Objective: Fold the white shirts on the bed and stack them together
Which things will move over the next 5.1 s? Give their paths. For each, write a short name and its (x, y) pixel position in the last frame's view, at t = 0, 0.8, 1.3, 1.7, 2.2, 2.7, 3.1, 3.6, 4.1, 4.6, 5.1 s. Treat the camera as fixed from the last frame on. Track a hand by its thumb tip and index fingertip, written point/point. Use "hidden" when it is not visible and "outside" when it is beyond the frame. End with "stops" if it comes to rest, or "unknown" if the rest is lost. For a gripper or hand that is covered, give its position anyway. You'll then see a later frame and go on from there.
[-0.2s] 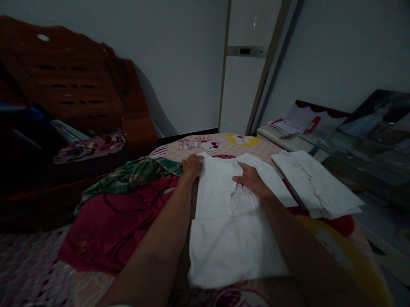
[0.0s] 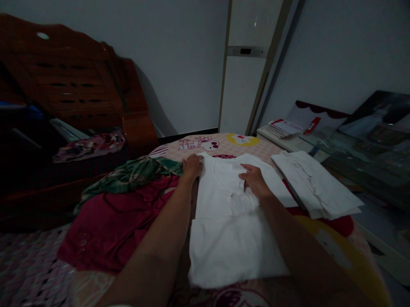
left hand: (200, 163)/(203, 158) (221, 169)/(228, 167) (224, 171)/(231, 169) (223, 173)/(232, 169) (225, 173)/(231, 170) (225, 173)/(231, 170) (224, 173)/(233, 170) (228, 172)/(235, 167) (231, 175)/(233, 168) (233, 182)/(235, 170) (229, 182)/(235, 169)
right hand: (238, 176)/(236, 166) (232, 180)/(240, 163) (235, 191)/(230, 188) (238, 198)/(228, 187) (237, 197)/(228, 186) (237, 197)/(228, 186) (236, 198)/(228, 186) (238, 198)/(233, 182) (242, 177)/(238, 172) (245, 175)/(243, 169) (225, 193)/(227, 194)

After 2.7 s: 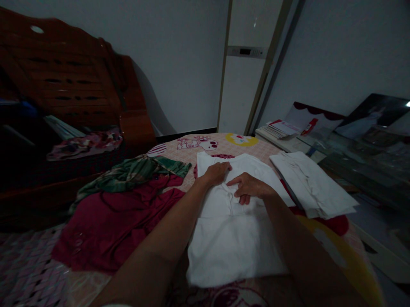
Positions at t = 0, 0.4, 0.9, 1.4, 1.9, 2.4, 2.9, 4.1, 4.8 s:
left hand: (224, 173)/(230, 170) (223, 173)/(232, 170) (227, 172)/(233, 167) (229, 174)/(231, 167) (232, 182)/(234, 170) (228, 181)/(233, 169) (237, 184)/(239, 172) (227, 154)/(232, 161) (219, 171)/(223, 165)
right hand: (235, 197)/(227, 186) (234, 198)/(226, 186) (237, 197)/(232, 182) (240, 177)/(236, 172) (243, 175)/(241, 169) (224, 193)/(225, 194) (276, 175)/(274, 172) (251, 160)/(247, 152) (259, 167)/(255, 165)

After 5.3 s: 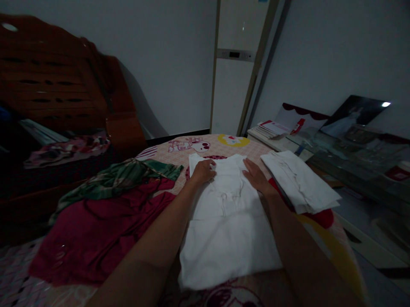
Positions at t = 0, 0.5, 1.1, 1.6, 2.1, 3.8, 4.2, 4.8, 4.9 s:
left hand: (213, 173)/(215, 165) (214, 172)/(214, 165) (212, 169)/(213, 161) (226, 181)/(229, 171) (226, 181)/(230, 172) (228, 182)/(231, 172) (230, 185)/(231, 172) stops
right hand: (244, 172)/(242, 164) (240, 172)/(239, 174) (234, 195)/(234, 196) (232, 196)/(232, 197) (227, 200)/(223, 201) (238, 162)/(234, 162) (242, 167)/(239, 165) (243, 156)/(241, 156) (243, 155)/(240, 153)

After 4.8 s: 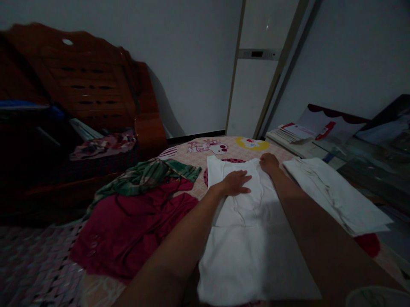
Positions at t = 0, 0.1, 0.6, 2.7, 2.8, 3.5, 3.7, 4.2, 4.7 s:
left hand: (250, 192)/(250, 177) (250, 192)/(250, 178) (250, 193)/(251, 178) (230, 175)/(230, 172) (229, 175)/(230, 171) (243, 200)/(252, 200) (246, 205)/(249, 207) (232, 233)/(230, 223) (230, 242)/(229, 231)
right hand: (263, 161)/(260, 161) (262, 159)/(259, 158) (266, 155)/(263, 155) (261, 158)/(258, 153) (265, 159)/(260, 153) (262, 196)/(257, 189) (262, 197)/(257, 189) (273, 212)/(268, 205) (274, 236)/(273, 230)

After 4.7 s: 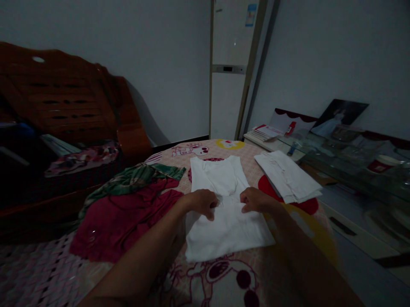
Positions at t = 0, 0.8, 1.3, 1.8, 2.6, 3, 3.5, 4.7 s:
white shirt: (225, 203) (225, 203) (224, 196) (223, 182) stops
left hand: (211, 221)/(210, 213) (220, 215)/(213, 213) (213, 179)/(216, 179) (210, 157)/(211, 156) (186, 173)/(187, 171) (192, 173)/(191, 168) (198, 172)/(194, 164) (201, 189)/(196, 180)
right hand: (245, 212)/(245, 208) (247, 209)/(246, 208) (244, 176)/(239, 175) (234, 154)/(230, 153) (244, 181)/(241, 177) (246, 183)/(242, 180) (247, 183)/(242, 181) (250, 187)/(249, 185)

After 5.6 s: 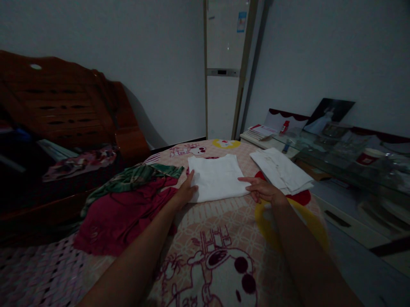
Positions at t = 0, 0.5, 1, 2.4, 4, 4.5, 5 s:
left hand: (198, 187)/(193, 171) (198, 188)/(194, 173) (197, 191)/(193, 180) (214, 202)/(215, 185) unknown
right hand: (246, 190)/(239, 181) (247, 191)/(240, 180) (247, 189)/(241, 182) (227, 189)/(226, 179) (235, 173)/(234, 172) (232, 162)/(234, 160) unknown

